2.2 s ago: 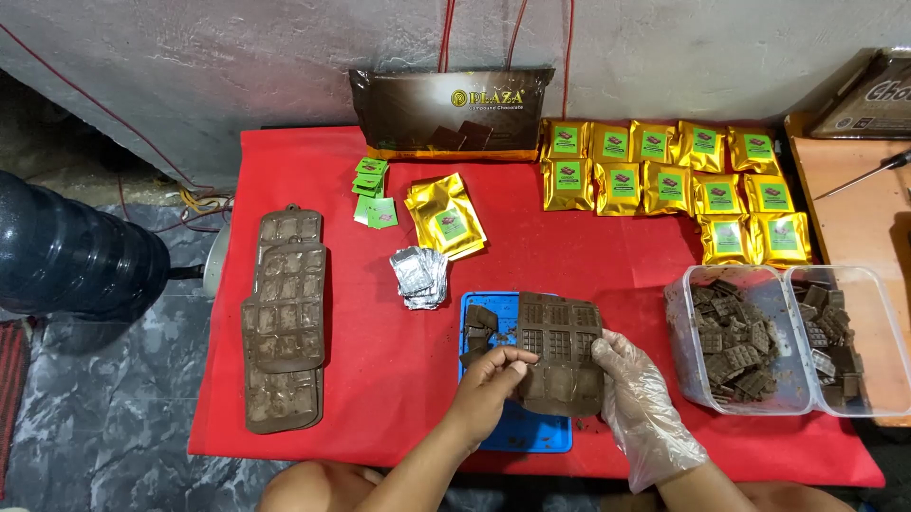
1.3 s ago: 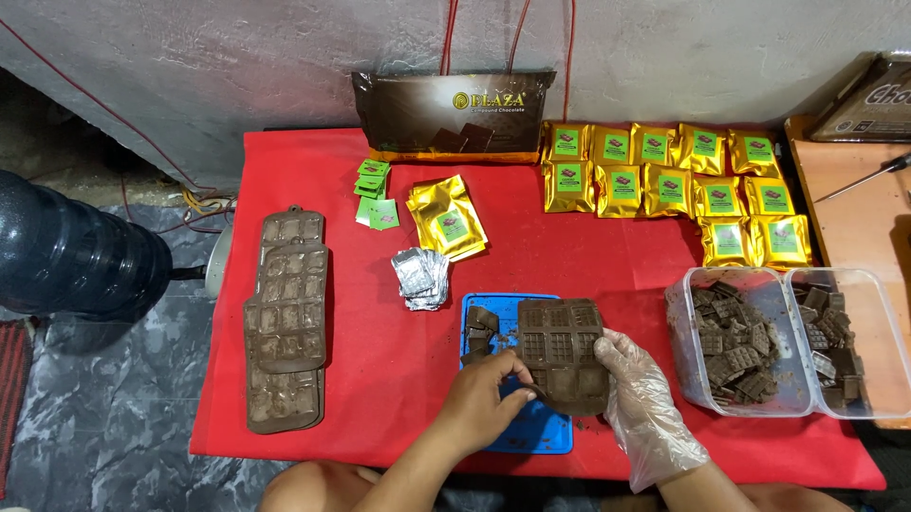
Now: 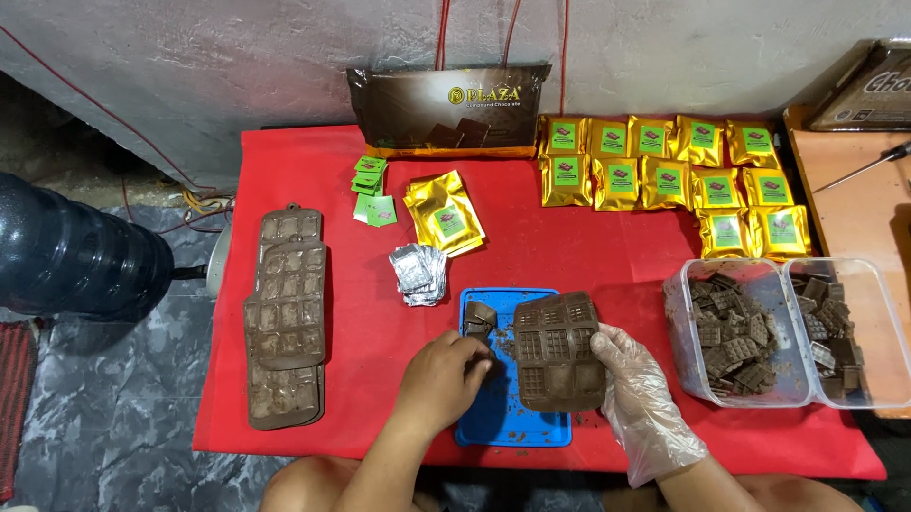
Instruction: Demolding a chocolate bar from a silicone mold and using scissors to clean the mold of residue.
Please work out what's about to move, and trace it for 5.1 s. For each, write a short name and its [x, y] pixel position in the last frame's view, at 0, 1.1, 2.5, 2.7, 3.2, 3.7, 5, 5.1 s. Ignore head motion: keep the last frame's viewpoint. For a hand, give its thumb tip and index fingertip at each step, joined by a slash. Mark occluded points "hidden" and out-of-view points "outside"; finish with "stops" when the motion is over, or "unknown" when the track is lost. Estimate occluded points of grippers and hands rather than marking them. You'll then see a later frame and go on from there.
brown silicone chocolate mold: [558, 351] [539, 346] [544, 342] [545, 342] [544, 341] [540, 342] [557, 335] [556, 335]
small chocolate bar: [559, 381] [534, 374] [541, 369] [544, 369] [544, 368] [542, 372] [480, 360] [481, 359]
small chocolate bar: [588, 377] [562, 372] [569, 367] [571, 367] [571, 366] [566, 369] [582, 356] [581, 355]
left hand: [485, 363]/[482, 356] [520, 356]/[534, 351] [526, 376]/[532, 348] [530, 378]/[535, 353] [532, 376]/[535, 349] [537, 376]/[502, 328] [450, 368]/[474, 373] [448, 367]/[478, 364]
right hand: [593, 335]/[581, 326] [569, 353]/[540, 355] [577, 345]/[550, 350] [576, 344]/[546, 348] [575, 345]/[541, 348] [570, 353]/[554, 355] [590, 339]/[584, 361] [589, 339]/[576, 356]

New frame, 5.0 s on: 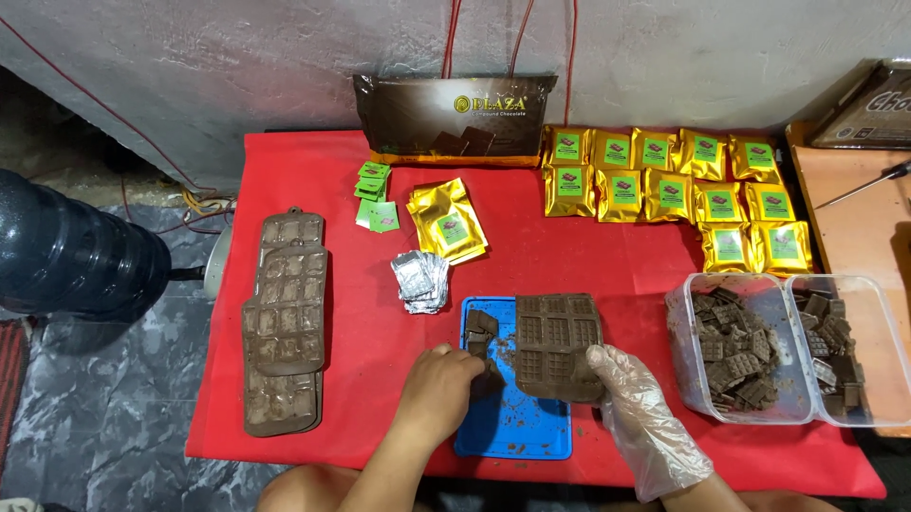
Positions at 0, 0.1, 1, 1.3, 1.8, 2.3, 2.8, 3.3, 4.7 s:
brown silicone chocolate mold: [559, 346] [559, 345] [535, 354] [527, 353] [528, 353] [531, 354] [531, 352] [529, 349] [552, 344]
small chocolate bar: [585, 367] [583, 366] [554, 385] [551, 379] [551, 380] [554, 382] [552, 382] [542, 393] [483, 370]
left hand: [451, 376]/[475, 381] [449, 375]/[479, 372] [522, 375]/[498, 339] [516, 368]/[489, 333] [517, 369]/[490, 335] [522, 373]/[496, 337] [516, 369]/[492, 339] [558, 414]/[537, 374] [479, 387]/[477, 394]
right hand: [593, 350]/[586, 372] [592, 350]/[579, 367] [564, 373]/[548, 393] [565, 377]/[547, 392] [567, 379]/[557, 394] [563, 379]/[557, 393] [563, 386]/[574, 396] [556, 394]/[567, 397] [591, 362]/[600, 363]

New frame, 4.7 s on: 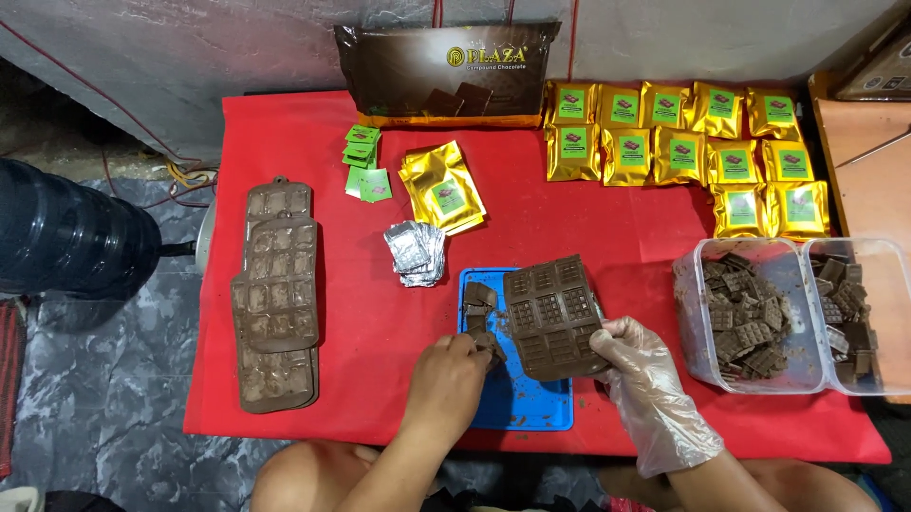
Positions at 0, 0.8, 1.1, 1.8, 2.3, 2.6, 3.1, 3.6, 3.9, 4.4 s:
brown silicone chocolate mold: [554, 317] [542, 339] [540, 339] [542, 344] [547, 352] [549, 353] [570, 353] [605, 332] stops
black-handled scissors: [610, 336] [610, 336] [610, 336] [614, 340] [622, 333] [614, 325] [632, 300] [672, 282] [622, 307] [613, 320]
left hand: [479, 362]/[477, 369] [502, 336]/[507, 331] [506, 349]/[512, 325] [507, 354]/[515, 329] [517, 363]/[525, 340] [519, 365]/[526, 342] [541, 379]/[539, 349] [593, 452]/[586, 392] [590, 461]/[592, 413] [532, 406]/[550, 373]
right hand: [594, 334]/[604, 336] [554, 373]/[547, 350] [617, 337]/[614, 355] [609, 338]/[627, 348] [610, 324]/[603, 304] [574, 316]/[588, 307] [600, 305]/[601, 309] [640, 297]/[654, 278] [605, 318]/[615, 289] [608, 350]/[600, 333]

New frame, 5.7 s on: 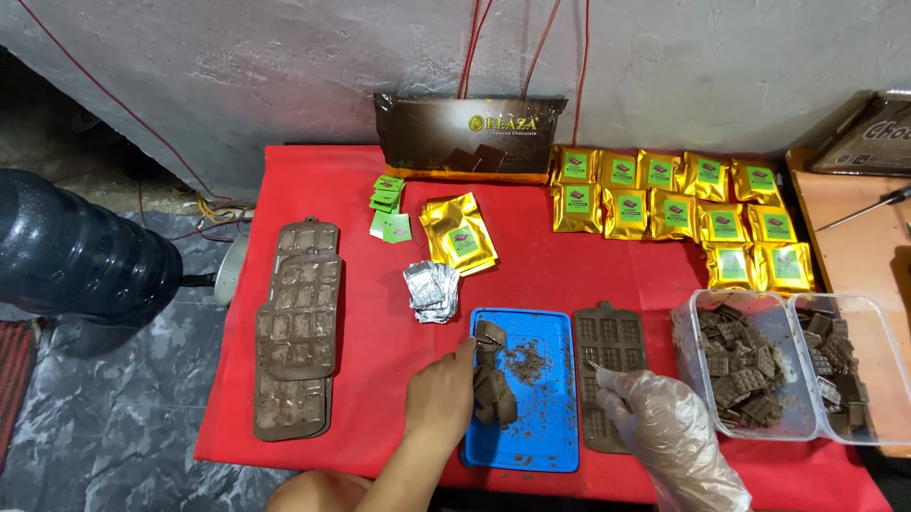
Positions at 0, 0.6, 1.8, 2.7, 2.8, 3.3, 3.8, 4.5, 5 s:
black-handled scissors: [605, 377] [642, 409] [642, 409] [640, 404] [639, 403] [639, 414] [611, 398] [571, 404] [556, 410]
small chocolate bar with rough edges: hidden [479, 354] [481, 365] [522, 373] [523, 374] [519, 379] [523, 382] [524, 383] [514, 378]
left hand: [449, 381]/[466, 340] [477, 362]/[470, 339] [485, 363]/[494, 380] [512, 379]/[523, 366] [513, 380]/[522, 368] [510, 374]/[521, 376] [519, 378]/[525, 377] [527, 393]/[532, 374] [521, 374]/[523, 371]
right hand: [603, 397]/[600, 375] [537, 373]/[534, 348] [514, 359]/[507, 338] [656, 439]/[667, 431] [654, 435]/[666, 429] [652, 446]/[668, 450] [601, 417]/[601, 439] [569, 423]/[554, 438] [556, 431]/[553, 449]

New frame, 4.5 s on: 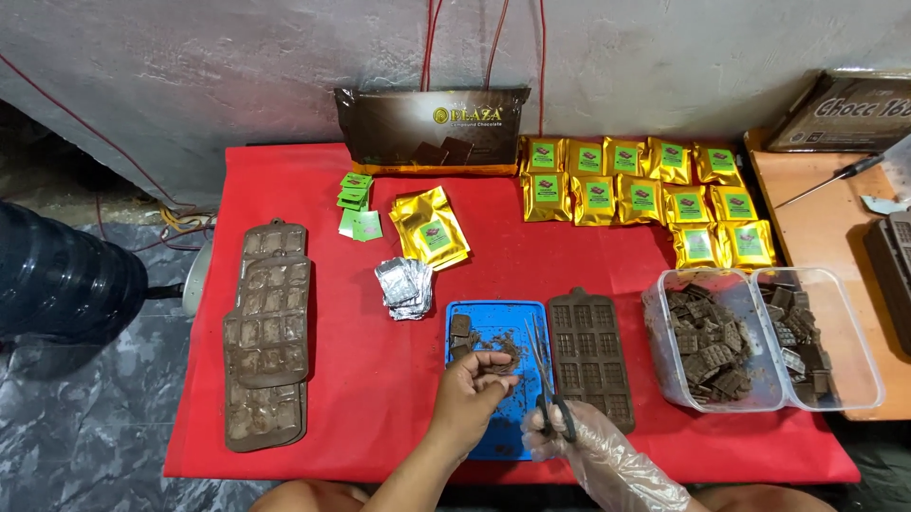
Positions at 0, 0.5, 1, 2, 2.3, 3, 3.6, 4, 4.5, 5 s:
black-handled scissors: [547, 388] [532, 395] [526, 398] [525, 399] [525, 402] [529, 395] [525, 402] stops
small chocolate bar with rough edges: [500, 371] [490, 367] [493, 361] [494, 362] [493, 361] [492, 357] stops
left hand: [503, 381]/[508, 362] [497, 362]/[498, 359] [498, 368]/[496, 348] [502, 369]/[499, 350] [501, 367]/[498, 348] [490, 363]/[488, 328] [490, 363]/[490, 342] stops
right hand: [545, 407]/[532, 424] [533, 417]/[531, 435] [517, 444]/[525, 440] [528, 425]/[525, 451] [527, 426]/[531, 451] [535, 416]/[530, 444] [530, 421]/[529, 450] [530, 424]/[530, 449] [527, 426]/[536, 450] [529, 432]/[540, 451]

